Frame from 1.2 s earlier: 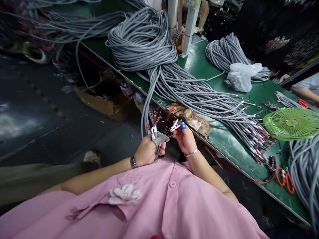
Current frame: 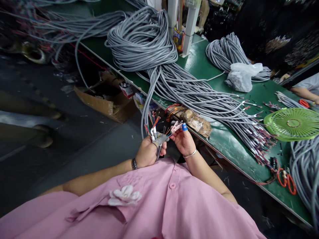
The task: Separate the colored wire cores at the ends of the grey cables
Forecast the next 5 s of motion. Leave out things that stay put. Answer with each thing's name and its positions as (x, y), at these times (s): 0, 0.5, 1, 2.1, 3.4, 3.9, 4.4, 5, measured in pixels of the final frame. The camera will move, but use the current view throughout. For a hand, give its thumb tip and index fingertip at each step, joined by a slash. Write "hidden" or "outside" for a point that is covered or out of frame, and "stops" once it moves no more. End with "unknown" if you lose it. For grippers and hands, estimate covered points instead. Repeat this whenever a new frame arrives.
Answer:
bunch of grey cables with colored wire ends: (154, 133) (156, 133) (155, 140) (158, 145) (150, 135) (160, 131) (161, 130) (159, 134)
left hand: (166, 138)/(165, 140) (169, 137)/(168, 139) (165, 144)/(163, 150) (168, 155)/(165, 158) (161, 139)/(161, 142) (170, 139)/(171, 142) (171, 138)/(172, 142) (168, 141)/(169, 144)
right hand: (182, 124)/(175, 125) (184, 122)/(176, 125) (178, 135)/(170, 140) (162, 144)/(164, 143) (168, 143)/(169, 143) (180, 125)/(174, 129) (182, 122)/(175, 125) (185, 123)/(174, 128)

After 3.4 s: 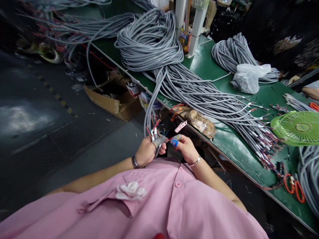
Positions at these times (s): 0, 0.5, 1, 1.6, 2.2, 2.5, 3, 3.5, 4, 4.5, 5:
bunch of grey cables with colored wire ends: (155, 134) (165, 131) (166, 129) (164, 133) (165, 131) (166, 131) (161, 133) (162, 131) (163, 132) (163, 138) (162, 134)
left hand: (165, 139)/(166, 141) (175, 138)/(175, 142) (176, 137)/(177, 141) (173, 140)/(173, 143) (175, 137)/(174, 139) (175, 138)/(174, 140) (172, 139)/(171, 142) (173, 137)/(172, 140) (174, 137)/(173, 139) (174, 145)/(171, 150) (172, 140)/(171, 145)
right hand: (172, 142)/(173, 142) (185, 125)/(179, 129) (187, 122)/(180, 125) (190, 123)/(179, 128) (186, 123)/(180, 127) (186, 123)/(180, 126) (187, 125)/(179, 127) (188, 124)/(181, 129) (188, 122)/(181, 126) (177, 138)/(175, 139) (180, 140)/(176, 138)

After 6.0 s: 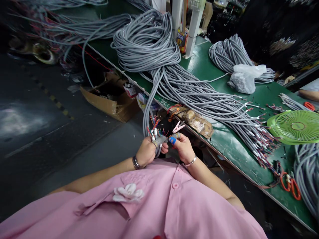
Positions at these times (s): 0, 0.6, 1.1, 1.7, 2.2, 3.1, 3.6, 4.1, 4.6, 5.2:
bunch of grey cables with colored wire ends: (155, 134) (158, 135) (163, 131) (160, 134) (159, 132) (153, 133) (153, 133) (158, 137) (161, 142) (161, 140)
left hand: (166, 139)/(166, 142) (168, 142)/(167, 145) (173, 138)/(171, 141) (170, 140)/(169, 144) (170, 138)/(170, 141) (165, 138)/(164, 140) (165, 138)/(165, 141) (168, 144)/(168, 145) (171, 149)/(169, 153) (171, 146)/(170, 149)
right hand: (170, 139)/(173, 140) (185, 127)/(176, 131) (184, 124)/(176, 128) (189, 124)/(177, 128) (186, 126)/(177, 129) (175, 161)/(172, 160) (176, 167)/(174, 167) (172, 149)/(172, 145) (169, 142)/(170, 141) (171, 141)/(172, 141)

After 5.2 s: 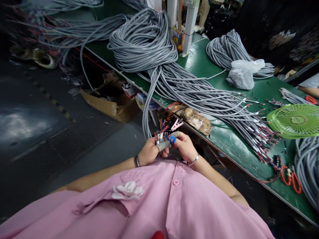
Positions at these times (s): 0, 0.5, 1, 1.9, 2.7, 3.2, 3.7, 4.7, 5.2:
bunch of grey cables with colored wire ends: (159, 137) (157, 135) (156, 132) (159, 130) (161, 136) (156, 133) (158, 135) (158, 128) (158, 131)
left hand: (169, 144)/(169, 146) (168, 140)/(170, 143) (168, 137)/(168, 140) (170, 135)/(170, 138) (171, 142)/(168, 145) (166, 138)/(166, 141) (168, 141)/(168, 143) (169, 132)/(168, 133) (170, 134)/(170, 136)
right hand: (170, 138)/(171, 139) (171, 138)/(171, 138) (182, 125)/(175, 129) (186, 120)/(175, 124) (170, 137)/(172, 138) (170, 139)/(171, 138) unknown

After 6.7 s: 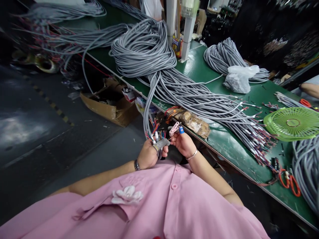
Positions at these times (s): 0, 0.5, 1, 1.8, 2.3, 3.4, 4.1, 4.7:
bunch of grey cables with colored wire ends: (156, 137) (156, 134) (156, 136) (155, 153) (157, 170) (154, 147) stops
left hand: (167, 141)/(168, 143) (167, 138)/(168, 140) (167, 140)/(167, 143) (167, 157)/(169, 160) (169, 172)/(168, 173) (167, 151)/(166, 158) (167, 147)/(165, 153) (167, 150)/(164, 153)
right hand: (179, 129)/(172, 132) (181, 125)/(173, 127) (186, 128)/(174, 131) (176, 158)/(174, 151) (164, 174)/(165, 167) (168, 146)/(169, 144) (167, 145)/(169, 144) (163, 145)/(166, 143)

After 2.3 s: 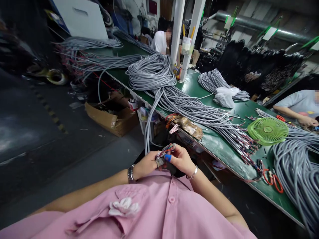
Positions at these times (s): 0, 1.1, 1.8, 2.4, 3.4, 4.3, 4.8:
bunch of grey cables with colored wire ends: (159, 156) (158, 139) (157, 137) (157, 140) (157, 141) (155, 139) (160, 132)
left hand: (169, 160)/(167, 163) (168, 142)/(167, 149) (168, 140)/(166, 146) (167, 144)/(165, 148) (167, 144)/(166, 147) (167, 141)/(164, 145) (169, 136)/(167, 140)
right hand: (166, 156)/(167, 153) (169, 139)/(169, 139) (168, 138)/(169, 139) (165, 139)/(167, 139) (166, 138)/(166, 139) (178, 133)/(173, 137) (180, 126)/(175, 132)

